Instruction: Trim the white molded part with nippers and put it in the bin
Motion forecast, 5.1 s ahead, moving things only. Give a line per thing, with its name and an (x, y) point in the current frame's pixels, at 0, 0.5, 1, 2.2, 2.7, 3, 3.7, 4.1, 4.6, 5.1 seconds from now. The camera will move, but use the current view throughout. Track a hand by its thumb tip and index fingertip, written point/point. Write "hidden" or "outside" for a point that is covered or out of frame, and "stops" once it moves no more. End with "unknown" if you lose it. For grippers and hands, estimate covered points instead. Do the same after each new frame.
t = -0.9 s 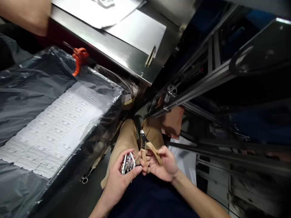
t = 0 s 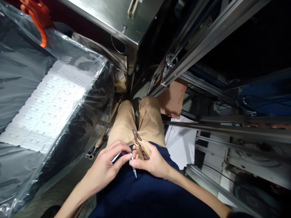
nippers with tan handles: (139, 144) (138, 146) (141, 147) (148, 148) (138, 148) (145, 140) (142, 145) (142, 138) (144, 136) (145, 137)
white molded plastic frames: (132, 162) (131, 165) (129, 162) (130, 164) (125, 163) (125, 164) (124, 159) (123, 152) (120, 151) (122, 155)
left hand: (129, 157)/(132, 155) (128, 157)/(133, 159) (129, 152)/(128, 158) (131, 150)/(128, 158) (129, 149)/(132, 147) (125, 147)/(131, 148) (128, 143)/(133, 143) (118, 133)/(130, 132) (117, 133)/(128, 133) (122, 136)/(132, 136)
right hand: (131, 170)/(134, 150) (130, 173)/(134, 155) (136, 164)/(136, 149) (155, 151)/(156, 146) (127, 165)/(132, 153) (138, 150)/(140, 144) (135, 158)/(138, 151) (130, 154)/(135, 147) (140, 146)/(140, 136) (152, 144)/(148, 133)

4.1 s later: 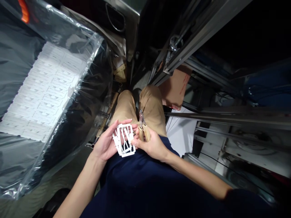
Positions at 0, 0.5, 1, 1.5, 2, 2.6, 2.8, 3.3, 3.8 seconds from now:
nippers with tan handles: (143, 127) (146, 125) (148, 126) (147, 128) (145, 123) (155, 117) (154, 130) (158, 113) (144, 137)
white molded plastic frames: (125, 140) (122, 139) (123, 142) (122, 143) (125, 127) (117, 125) (134, 141) (137, 139) (130, 141)
left hand: (119, 121)/(131, 120) (118, 121)/(129, 121) (123, 123)/(133, 124) (123, 124)/(133, 124) (116, 110)/(125, 107) (96, 100)/(105, 101) (135, 118)/(140, 124) (139, 128)/(138, 122) (137, 129)/(133, 123)
right hand: (132, 141)/(137, 135) (142, 134)/(142, 124) (155, 132)/(150, 121) (155, 131)/(151, 124) (137, 134)/(142, 125) (147, 131)/(148, 123) (158, 137)/(149, 132) (146, 128)/(148, 121) (135, 157)/(138, 131)

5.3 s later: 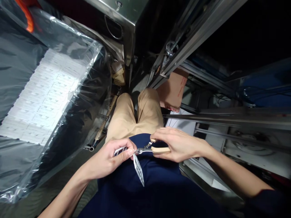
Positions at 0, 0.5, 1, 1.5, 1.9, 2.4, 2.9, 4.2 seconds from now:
nippers with tan handles: (151, 148) (157, 152) (159, 156) (167, 139) (164, 137) (148, 125) (155, 131) (154, 117)
white molded plastic frames: (136, 163) (140, 169) (142, 170) (141, 163) (135, 156) (129, 148) (129, 144) (118, 126)
left hand: (135, 150)/(134, 158) (140, 156)/(139, 163) (146, 156)/(143, 162) (147, 163)/(145, 149) (140, 142)/(144, 135) (131, 130)/(137, 125) (130, 128)/(140, 127) (110, 110)/(120, 104)
right hand: (157, 156)/(153, 144) (166, 158)/(162, 148) (172, 157)/(170, 151) (169, 147)/(178, 143) (164, 145)/(166, 139) (144, 135)/(149, 123) (160, 137)/(156, 126) (148, 121)/(147, 124)

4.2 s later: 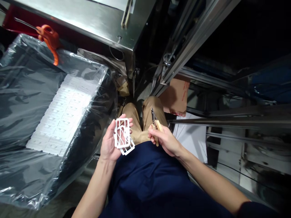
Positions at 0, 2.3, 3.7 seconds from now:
nippers with tan handles: (156, 125) (71, 60) (90, 15)
white molded plastic frames: (123, 135) (52, 64) hidden
left hand: (116, 121)/(125, 115) (39, 49)/(54, 59) (75, 125)/(76, 128)
right hand: (150, 129)/(150, 131) (55, 64)/(65, 62) (84, 22)/(91, 6)

